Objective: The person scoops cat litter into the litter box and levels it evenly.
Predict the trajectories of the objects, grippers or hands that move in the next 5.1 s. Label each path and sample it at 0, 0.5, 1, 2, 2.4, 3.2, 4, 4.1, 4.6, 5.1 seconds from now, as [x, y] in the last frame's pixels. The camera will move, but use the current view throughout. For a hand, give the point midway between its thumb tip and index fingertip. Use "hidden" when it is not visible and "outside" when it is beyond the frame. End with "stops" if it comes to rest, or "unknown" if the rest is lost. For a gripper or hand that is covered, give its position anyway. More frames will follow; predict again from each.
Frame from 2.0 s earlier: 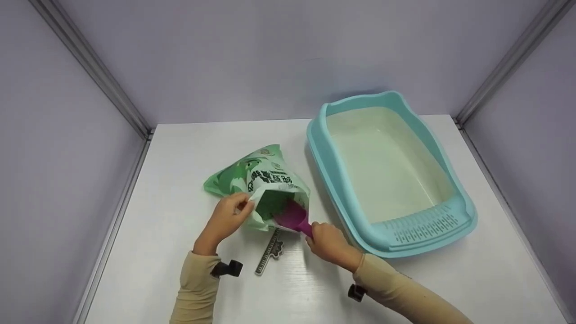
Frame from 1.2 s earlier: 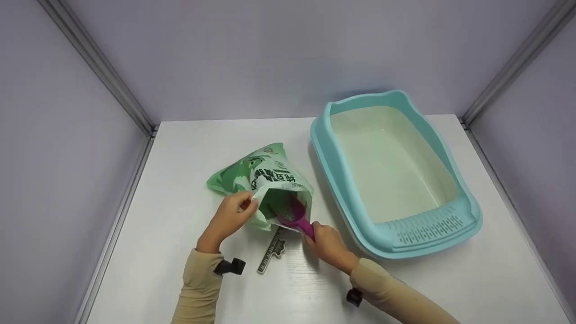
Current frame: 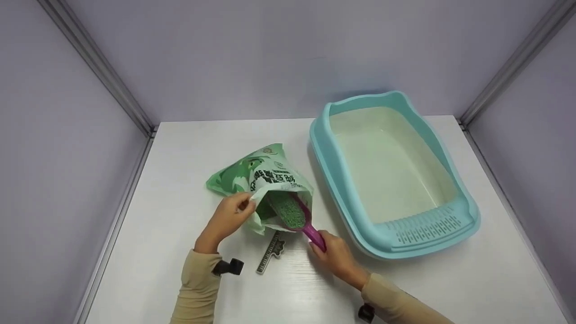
magenta plastic scoop: [298, 220] [298, 220] [301, 221] [305, 227] [308, 230] [310, 232] [320, 225] [321, 224] [332, 210] [346, 199]
right hand: [314, 238] [313, 239] [320, 243] [334, 250] [338, 252] [342, 253] [352, 246] [354, 245] [364, 235] [374, 224]

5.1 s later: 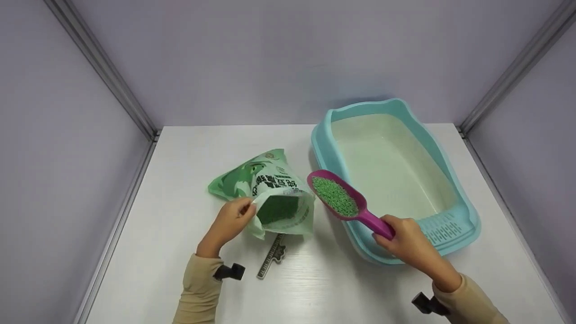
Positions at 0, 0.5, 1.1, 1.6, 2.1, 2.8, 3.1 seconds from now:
magenta plastic scoop: [347, 204] [364, 189] [380, 178] [387, 175] [387, 171] [382, 167] [379, 167]
right hand: [376, 230] [389, 216] [403, 206] [409, 201] [407, 193] [400, 184] [398, 182]

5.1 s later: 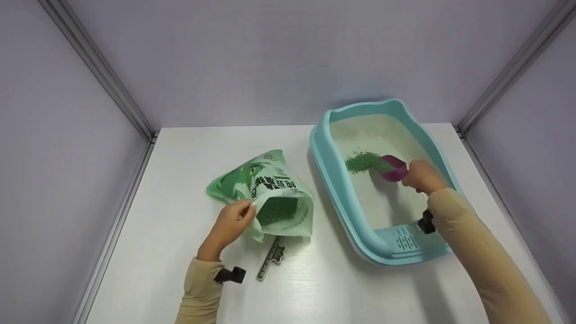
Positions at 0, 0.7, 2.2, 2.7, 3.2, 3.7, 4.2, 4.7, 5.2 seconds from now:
magenta plastic scoop: [393, 169] [394, 175] [397, 185] [397, 187] [394, 188] [392, 190] [392, 192] [391, 190] [389, 188]
right hand: [406, 182] [404, 187] [414, 198] [413, 201] [415, 205] [414, 207] [415, 211] stops

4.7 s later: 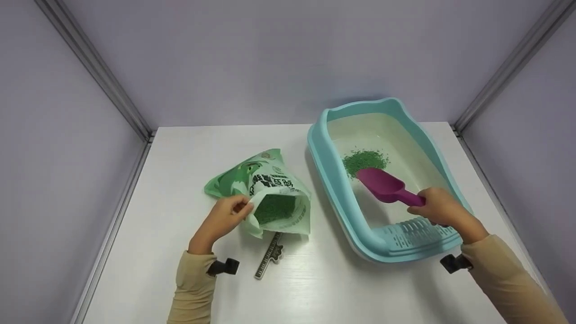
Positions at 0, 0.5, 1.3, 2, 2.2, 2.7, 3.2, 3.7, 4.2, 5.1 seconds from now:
magenta plastic scoop: [388, 188] [386, 185] [378, 187] [355, 201] [349, 204] [339, 215] [332, 220] [322, 222] [316, 225] [308, 227]
right hand: [409, 208] [412, 209] [407, 212] [388, 224] [382, 226] [373, 235] [368, 237] [357, 237] [351, 240] [339, 241]

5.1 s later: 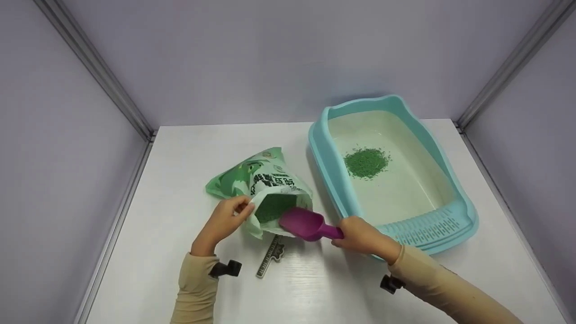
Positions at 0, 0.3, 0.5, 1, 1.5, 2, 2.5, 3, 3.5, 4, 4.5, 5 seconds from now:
magenta plastic scoop: [310, 226] [307, 226] [306, 226] [303, 224] [302, 223] [299, 222] stops
right hand: [340, 240] [336, 239] [334, 239] [328, 238] [327, 237] [323, 236] [319, 237] [314, 236] [313, 237] [310, 234] [307, 234] [313, 238]

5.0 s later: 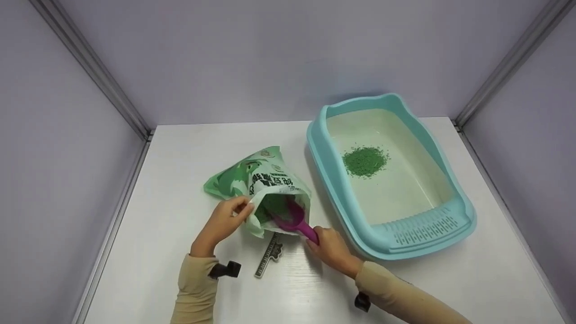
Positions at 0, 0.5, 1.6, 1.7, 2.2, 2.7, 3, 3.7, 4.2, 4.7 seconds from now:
magenta plastic scoop: [294, 219] [295, 221] [301, 222] [302, 222] [306, 225] [312, 230] [316, 230] [326, 222] [341, 208] [355, 201]
left hand: [255, 207] [255, 207] [256, 207] [256, 206] [256, 202] [257, 202] [255, 203] [246, 202] [245, 212] [251, 203]
right hand: [311, 237] [313, 240] [320, 243] [321, 243] [329, 247] [339, 248] [344, 250] [355, 244] [367, 232] [379, 226]

